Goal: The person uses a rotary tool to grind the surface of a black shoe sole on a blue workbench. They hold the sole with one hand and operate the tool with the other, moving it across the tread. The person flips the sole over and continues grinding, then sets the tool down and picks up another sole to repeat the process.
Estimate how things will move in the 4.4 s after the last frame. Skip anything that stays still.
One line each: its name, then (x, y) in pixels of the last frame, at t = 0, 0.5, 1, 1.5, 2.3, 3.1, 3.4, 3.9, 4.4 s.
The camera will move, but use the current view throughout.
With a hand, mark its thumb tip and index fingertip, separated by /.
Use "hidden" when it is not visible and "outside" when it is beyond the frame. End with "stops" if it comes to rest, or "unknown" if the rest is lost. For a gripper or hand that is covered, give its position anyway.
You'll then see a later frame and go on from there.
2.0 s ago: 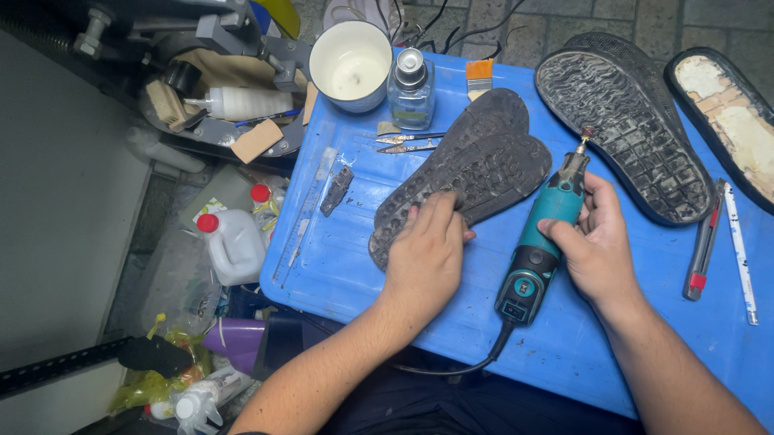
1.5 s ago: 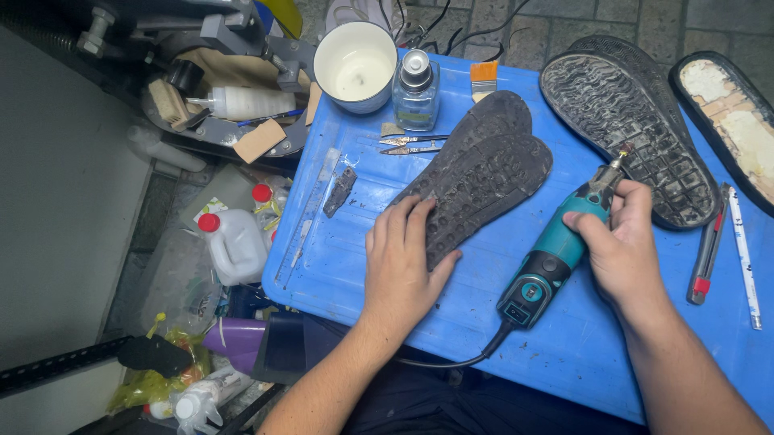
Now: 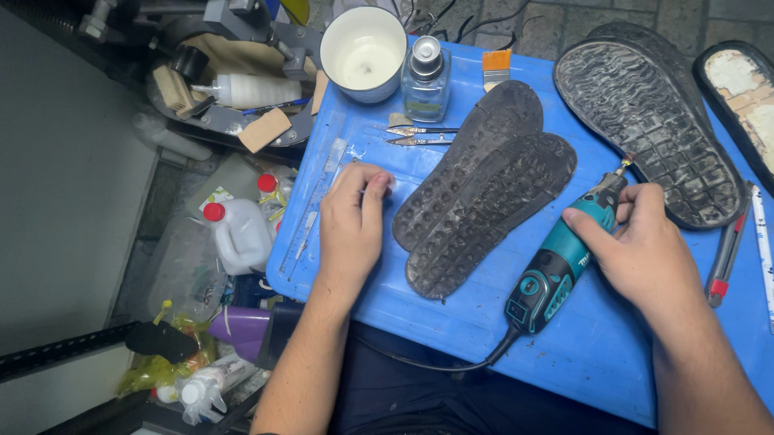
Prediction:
teal rotary tool: (566, 251) (563, 252) (571, 239) (585, 235) (609, 241) (562, 289) (539, 291) (547, 286) (551, 286)
black dimpled shoe sole: (490, 211) (490, 211) (490, 211) (490, 211) (504, 185) (502, 165) stops
left hand: (391, 181)/(383, 175) (413, 264)/(399, 264) (393, 245)/(394, 254) (552, 326)/(524, 278) (486, 218)/(458, 173) (478, 167)/(490, 139) stops
right hand: (568, 218)/(626, 204) (558, 221)/(618, 206) (584, 215)/(591, 180) (625, 201)/(580, 194) (581, 223)/(591, 176) (511, 276)/(541, 216) (502, 283)/(525, 220) (504, 275)/(528, 214) (506, 276)/(530, 215)

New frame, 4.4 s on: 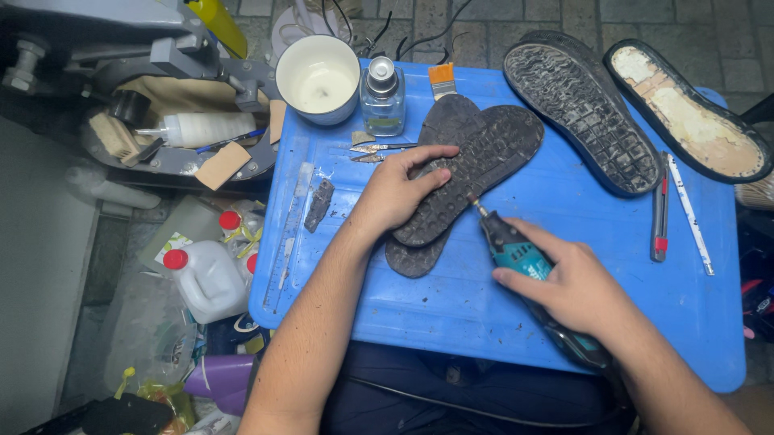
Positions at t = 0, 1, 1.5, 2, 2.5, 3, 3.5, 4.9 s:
teal rotary tool: (532, 273) (533, 273) (515, 283) (520, 286) (510, 303) (506, 307) (497, 315) (487, 331)
right hand: (491, 271)/(502, 213) (493, 280)/(500, 229) (479, 294)/(488, 242) (485, 295)/(492, 245) (473, 310)/(480, 250) (471, 312)/(479, 254) (460, 316)/(469, 256) (449, 328)/(458, 265)

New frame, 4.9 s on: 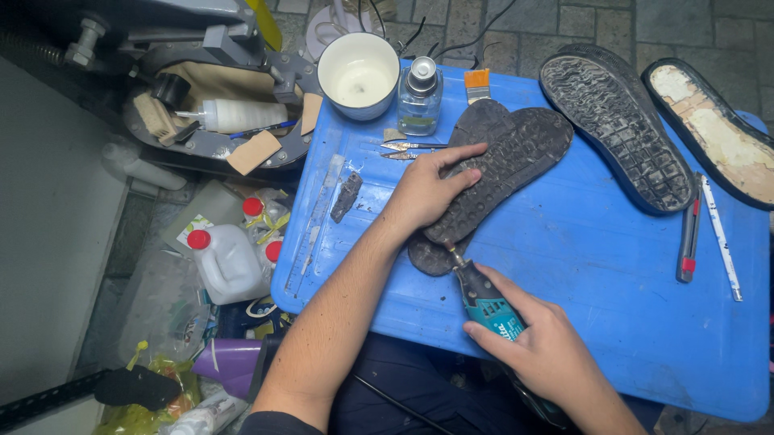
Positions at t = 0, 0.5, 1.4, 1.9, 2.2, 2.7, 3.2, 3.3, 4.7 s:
teal rotary tool: (503, 330) (509, 324) (513, 318) (624, 281) (634, 278) (684, 277) (626, 277) (620, 277) (592, 306)
black dimpled shoe sole: (497, 173) (498, 171) (497, 171) (511, 174) (524, 236) (533, 258) (450, 186) (450, 185) (443, 187)
left hand: (480, 177)/(484, 147) (480, 175)/(484, 145) (479, 175)/(484, 144) (493, 200)/(483, 139) (539, 343)/(500, 242) (526, 307)/(599, 262) (476, 244)/(512, 175) (481, 251)/(508, 178) (479, 254)/(502, 180)
right hand: (465, 323)/(479, 263) (478, 316)/(488, 258) (477, 316)/(489, 254) (635, 260)/(611, 213) (651, 256)/(626, 211) (724, 257)/(702, 215) (593, 288)/(586, 224) (580, 291)/(571, 227) (551, 312)/(547, 248)

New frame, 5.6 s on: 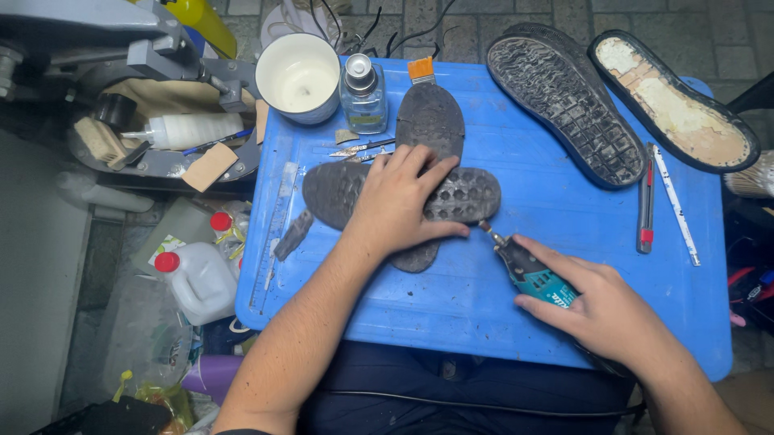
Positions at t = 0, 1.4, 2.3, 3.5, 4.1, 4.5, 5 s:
teal rotary tool: (554, 297) (544, 268) (534, 276) (536, 265) (527, 269) (521, 273) (534, 267)
black dimpled shoe sole: (402, 196) (413, 208) (417, 208) (438, 196) stops
left hand: (464, 239)/(457, 159) (454, 228)/(443, 157) (458, 229)/(443, 154) (445, 236)/(437, 152) stops
right hand: (517, 303)/(518, 235) (506, 272)/(519, 208) (495, 278)/(508, 210) (499, 269)/(510, 204) (488, 274)/(498, 208) (485, 280)/(494, 211) (494, 268)/(510, 204)

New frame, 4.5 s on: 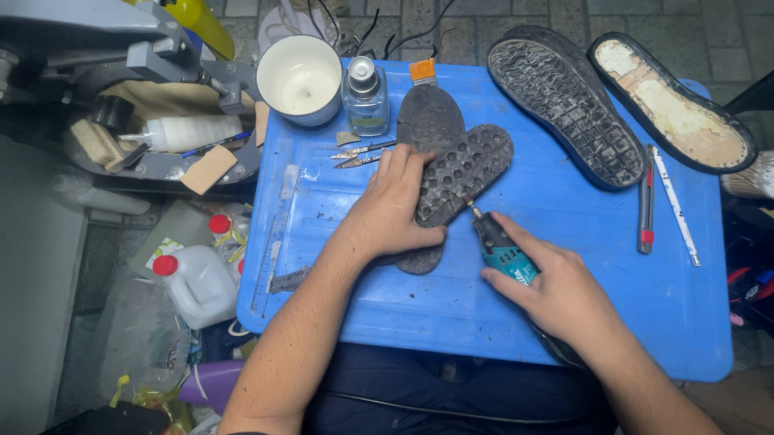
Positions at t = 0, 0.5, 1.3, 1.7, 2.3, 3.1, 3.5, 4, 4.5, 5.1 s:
teal rotary tool: (519, 273) (531, 267) (519, 264) (519, 257) (512, 270) (503, 269) (493, 282) (488, 300) (542, 286) (529, 285)
black dimpled shoe sole: (434, 197) (436, 197) (436, 197) (436, 198) (433, 197) (428, 198) (430, 200) (430, 195) (446, 177) (448, 170)
left hand: (441, 234)/(431, 151) (440, 236)/(431, 152) (443, 238)/(434, 153) (442, 240)/(435, 154) (444, 232)/(431, 157) (431, 186)/(408, 168) (431, 185)/(409, 170) (427, 180)/(410, 161) (438, 184)/(445, 161) (431, 175)/(439, 153)
right hand: (483, 280)/(492, 211) (491, 269)/(508, 205) (480, 271)/(492, 204) (486, 264)/(498, 201) (480, 272)/(493, 212) (467, 279)/(469, 212) (460, 288)/(460, 219) (460, 310)/(455, 242) (515, 300)/(515, 231) (499, 296)/(497, 230)

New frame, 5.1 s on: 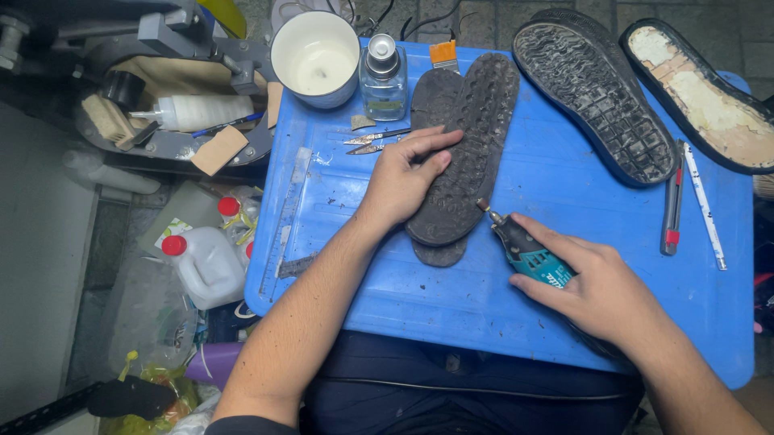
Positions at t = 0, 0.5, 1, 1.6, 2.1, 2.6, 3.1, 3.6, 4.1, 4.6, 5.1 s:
teal rotary tool: (548, 274) (548, 277) (544, 283) (536, 286) (536, 288) (524, 304) (534, 291) (525, 307) (536, 292) (523, 305) (527, 293)
right hand: (516, 285)/(516, 217) (509, 294)/(509, 224) (510, 298)/(507, 228) (498, 299)/(500, 229) (499, 298)/(505, 228) (494, 311)/(495, 243) (500, 302)/(507, 233) (492, 313)/(497, 243) (501, 301)/(510, 231) (487, 310)/(495, 242) (486, 305)/(499, 236)

